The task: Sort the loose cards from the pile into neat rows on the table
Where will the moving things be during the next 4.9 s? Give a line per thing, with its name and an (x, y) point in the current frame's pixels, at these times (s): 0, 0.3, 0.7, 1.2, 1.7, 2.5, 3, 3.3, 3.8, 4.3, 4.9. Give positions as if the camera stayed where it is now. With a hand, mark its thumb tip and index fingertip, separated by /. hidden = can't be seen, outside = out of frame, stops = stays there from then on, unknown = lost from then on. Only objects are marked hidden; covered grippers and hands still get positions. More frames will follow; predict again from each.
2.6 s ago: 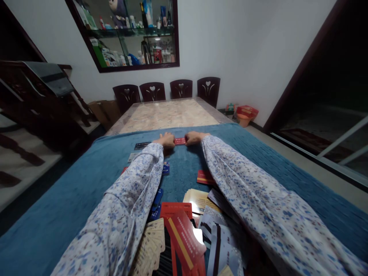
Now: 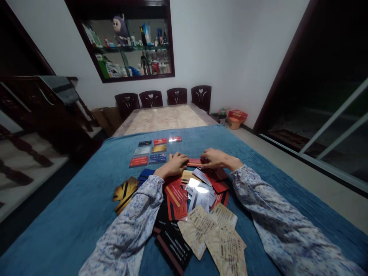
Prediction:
left hand: (185, 167)/(191, 163) (187, 167)/(191, 164) (187, 167)/(190, 166) (186, 166)/(188, 169) (185, 163)/(188, 165) (182, 160)/(186, 158) (182, 160)/(185, 156) (183, 164)/(185, 155) (183, 164)/(186, 154) (183, 164)/(186, 155) (183, 164)/(185, 158)
right hand: (201, 167)/(202, 163) (201, 167)/(203, 164) (200, 167)/(203, 165) (201, 167)/(202, 165) (203, 161)/(200, 163) (201, 155)/(197, 156) (201, 156)/(197, 152) (201, 159)/(197, 153) (199, 160)/(195, 154) (199, 161)/(196, 156) (199, 161)/(198, 158)

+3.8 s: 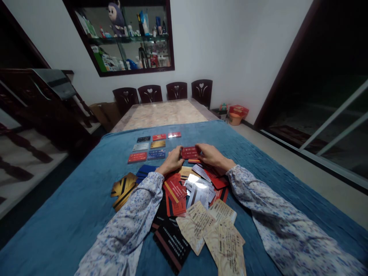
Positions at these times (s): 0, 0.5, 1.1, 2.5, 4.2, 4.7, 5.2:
red card with white text: (189, 153) (190, 153) (190, 153) (176, 138) (174, 135) stops
left hand: (182, 160)/(185, 150) (182, 160)/(185, 151) (182, 160)/(184, 154) (169, 146)/(171, 141) (168, 140)/(169, 139) stops
right hand: (199, 156)/(194, 150) (199, 157)/(196, 152) (198, 157)/(198, 154) (183, 143)/(182, 140) (181, 139)/(179, 137) (181, 139)/(179, 137) (181, 139)/(179, 134)

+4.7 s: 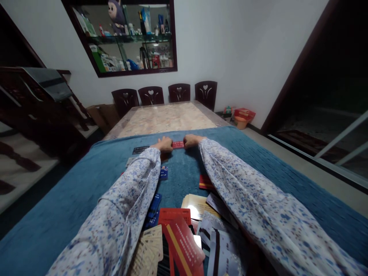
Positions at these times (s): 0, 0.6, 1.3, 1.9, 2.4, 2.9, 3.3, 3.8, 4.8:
left hand: (169, 150)/(172, 150) (169, 151)/(171, 148) (169, 152)/(169, 150) (182, 163)/(184, 158) (193, 176)/(196, 170) (197, 184)/(200, 176) (200, 187)/(204, 181) (200, 187)/(203, 186) (193, 175)/(198, 173)
right hand: (187, 150)/(184, 147) (187, 150)/(184, 143) (191, 146)/(188, 147) (202, 155)/(197, 156) (211, 167)/(205, 163) (216, 178)/(213, 170) (217, 189)/(218, 182) (217, 190)/(218, 183) (217, 172)/(211, 171)

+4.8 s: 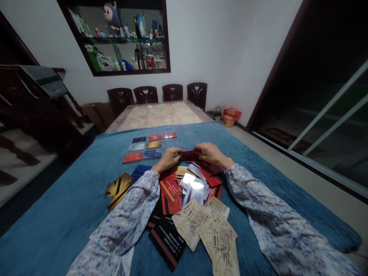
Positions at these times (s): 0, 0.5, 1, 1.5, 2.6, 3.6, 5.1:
red card with white text: (190, 155) (188, 154) (187, 153) (187, 153) (186, 154) (177, 145) (170, 135)
left hand: (180, 155)/(184, 155) (179, 155)/(182, 151) (180, 160)/(182, 151) (180, 160)/(182, 151) (178, 160)/(180, 154) (169, 150)/(171, 147) (164, 140)/(165, 138)
right hand: (197, 152)/(193, 153) (197, 154)/(193, 147) (196, 155)/(192, 148) (196, 157)/(192, 149) (193, 158)/(192, 153) (184, 149)/(184, 145) (176, 139)/(176, 136)

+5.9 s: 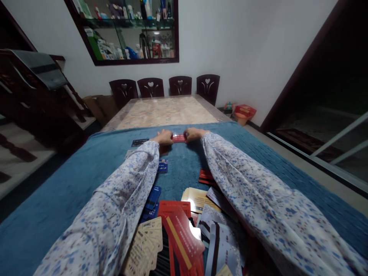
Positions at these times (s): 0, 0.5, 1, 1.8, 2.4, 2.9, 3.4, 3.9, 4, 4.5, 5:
left hand: (170, 143)/(172, 141) (171, 144)/(173, 141) (171, 144)/(172, 142) (171, 144)/(173, 139) (172, 142)/(175, 138) (178, 150)/(181, 146) (189, 163)/(192, 167) (197, 175)/(200, 173) (198, 177)/(201, 174) (199, 179)/(204, 174) (200, 178)/(202, 177)
right hand: (186, 144)/(183, 139) (186, 143)/(183, 138) (187, 144)/(185, 141) (185, 144)/(184, 138) (189, 138)/(187, 136) (202, 145)/(195, 145) (215, 158)/(209, 158) (217, 174)/(215, 167) (216, 175)/(215, 168) (218, 184)/(219, 176) (217, 184)/(218, 176)

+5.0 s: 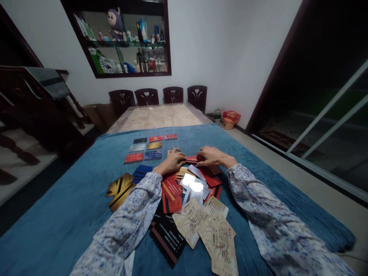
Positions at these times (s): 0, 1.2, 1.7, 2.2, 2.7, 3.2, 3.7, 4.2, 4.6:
red card with white text: (191, 159) (187, 155) (186, 155) (185, 154) (185, 153) (186, 154) (187, 155) (185, 155) (182, 152)
left hand: (185, 162)/(187, 162) (177, 157)/(180, 153) (177, 160)/(179, 153) (178, 161)/(180, 153) (178, 161)/(180, 153) (178, 161)/(181, 153) (178, 161)/(180, 157) (177, 161)/(179, 157) (173, 158)/(175, 154)
right hand: (196, 165)/(198, 161) (195, 154)/(191, 150) (194, 156)/(193, 151) (193, 157)/(191, 148) (192, 159)/(191, 150) (193, 159)/(191, 154) (192, 160)/(193, 156) (192, 160)/(192, 155) (190, 157)/(189, 153)

